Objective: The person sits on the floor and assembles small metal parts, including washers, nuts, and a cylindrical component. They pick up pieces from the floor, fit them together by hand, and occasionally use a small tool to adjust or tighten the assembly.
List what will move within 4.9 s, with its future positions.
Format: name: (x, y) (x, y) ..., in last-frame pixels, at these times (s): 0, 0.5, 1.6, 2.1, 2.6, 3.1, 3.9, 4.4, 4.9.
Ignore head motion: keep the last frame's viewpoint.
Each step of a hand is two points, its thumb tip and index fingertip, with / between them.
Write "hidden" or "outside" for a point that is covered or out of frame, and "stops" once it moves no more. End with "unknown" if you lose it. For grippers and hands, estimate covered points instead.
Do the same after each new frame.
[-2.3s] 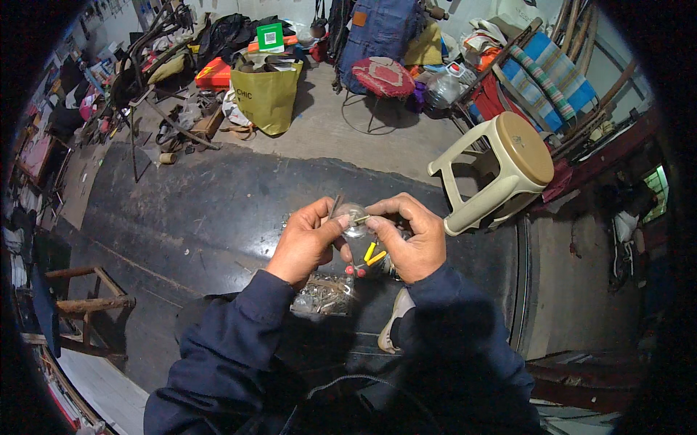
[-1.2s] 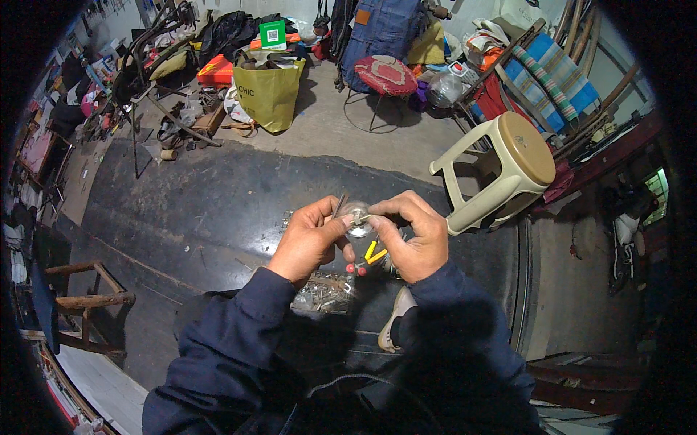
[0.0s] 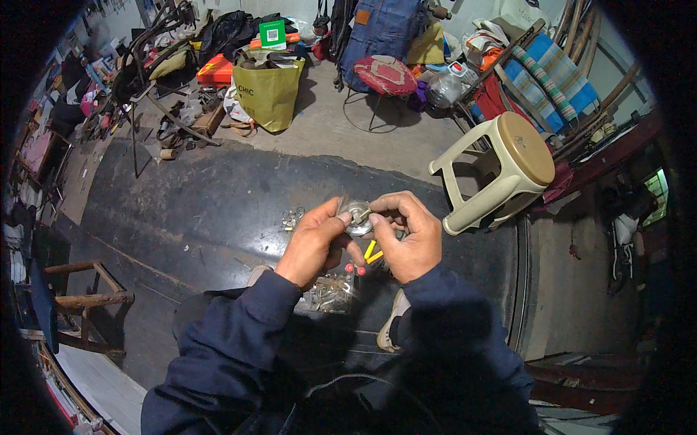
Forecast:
thin dark metal file: (340, 208) (340, 206) (340, 207) (332, 206) (330, 215) (329, 220) (324, 221) (325, 222) (336, 222)
small brass pin: (365, 213) (367, 213) (359, 218) (358, 223) (361, 221) (367, 220) (360, 226) (352, 228) (355, 228)
left hand: (349, 213)/(362, 214) (351, 210)/(365, 217) (351, 212)/(369, 214) (340, 203)/(358, 214) (342, 202)/(363, 198) (348, 209)/(365, 196) (338, 207)/(356, 196) (338, 205)/(357, 196) (358, 236)/(365, 202)
right hand: (376, 218)/(377, 207) (384, 215)/(379, 205) (362, 229)/(370, 202) (364, 234)/(364, 205) (366, 232)/(366, 202) (370, 234)/(371, 201) (368, 235)/(365, 204) (366, 231)/(363, 208) (369, 223)/(369, 216)

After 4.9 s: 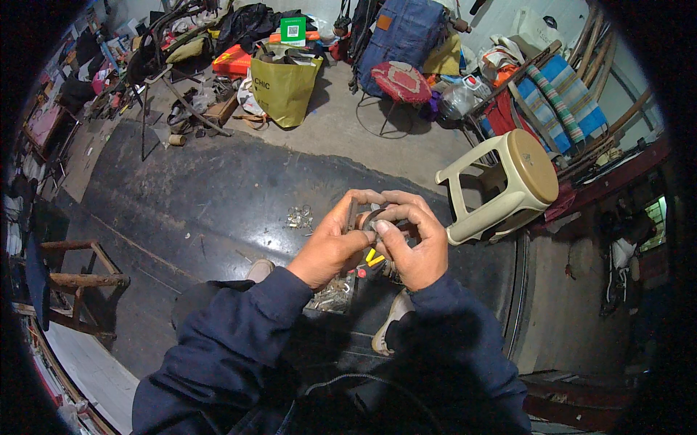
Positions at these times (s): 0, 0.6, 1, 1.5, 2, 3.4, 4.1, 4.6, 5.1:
round silver lock housing: (374, 223) (370, 226) (368, 228) (370, 227) (368, 223) (275, 145) (190, 145) (195, 151) (207, 157)
thin dark metal file: (352, 221) (354, 224) (354, 225) (356, 224) (351, 223) (250, 177) (171, 176) (175, 181) (185, 183)
small brass pin: (369, 228) (371, 229) (373, 229) (374, 228) (371, 224) (396, 215) hidden hidden hidden
left hand: (372, 236)/(381, 204) (374, 234)/(381, 207) (371, 237)/(380, 214) (367, 238)/(379, 215) (370, 232)/(375, 210) (270, 158)/(277, 140) (181, 158)/(190, 141) (188, 161)/(195, 152) (200, 170)/(206, 158)
right hand: (384, 225)/(384, 218) (383, 227)/(383, 220) (384, 226)/(385, 219) (385, 225)/(386, 218) (381, 229)/(385, 222) (395, 223)/(397, 213) (359, 290)/(355, 283) (357, 314)/(350, 312) (344, 313)/(343, 311)

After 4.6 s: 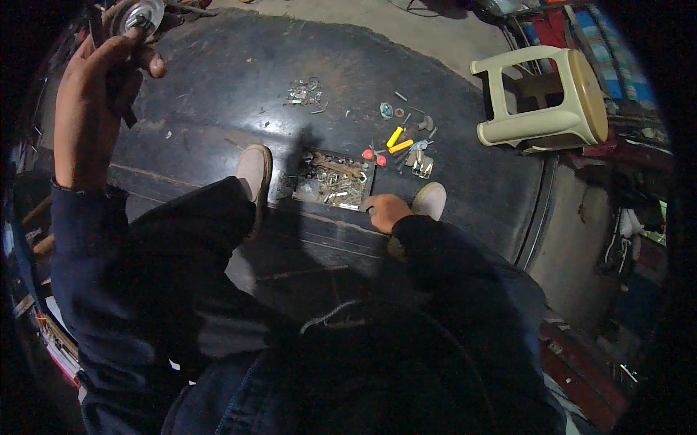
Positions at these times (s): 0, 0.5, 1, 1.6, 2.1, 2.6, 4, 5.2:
round silver lock housing: (138, 16) (160, 20) (166, 17) (168, 18) (173, 19) (178, 19) stops
thin dark metal file: (110, 67) (127, 65) (132, 63) (133, 64) (137, 64) (141, 63) (141, 67) (146, 68)
left hand: (127, 31)/(141, 18) (147, 39)/(161, 24) (157, 28)/(174, 9) (155, 34)/(167, 26) (158, 34)/(172, 31) (163, 31)/(179, 25) (160, 31)/(178, 21) (174, 29)/(187, 10)
right hand: (373, 211)/(365, 208) (359, 210)/(357, 207) (367, 215)/(365, 208) (365, 214)/(360, 206) (366, 217)/(356, 206) (370, 215)/(361, 206) (366, 219)/(358, 209) (361, 218)/(363, 205)

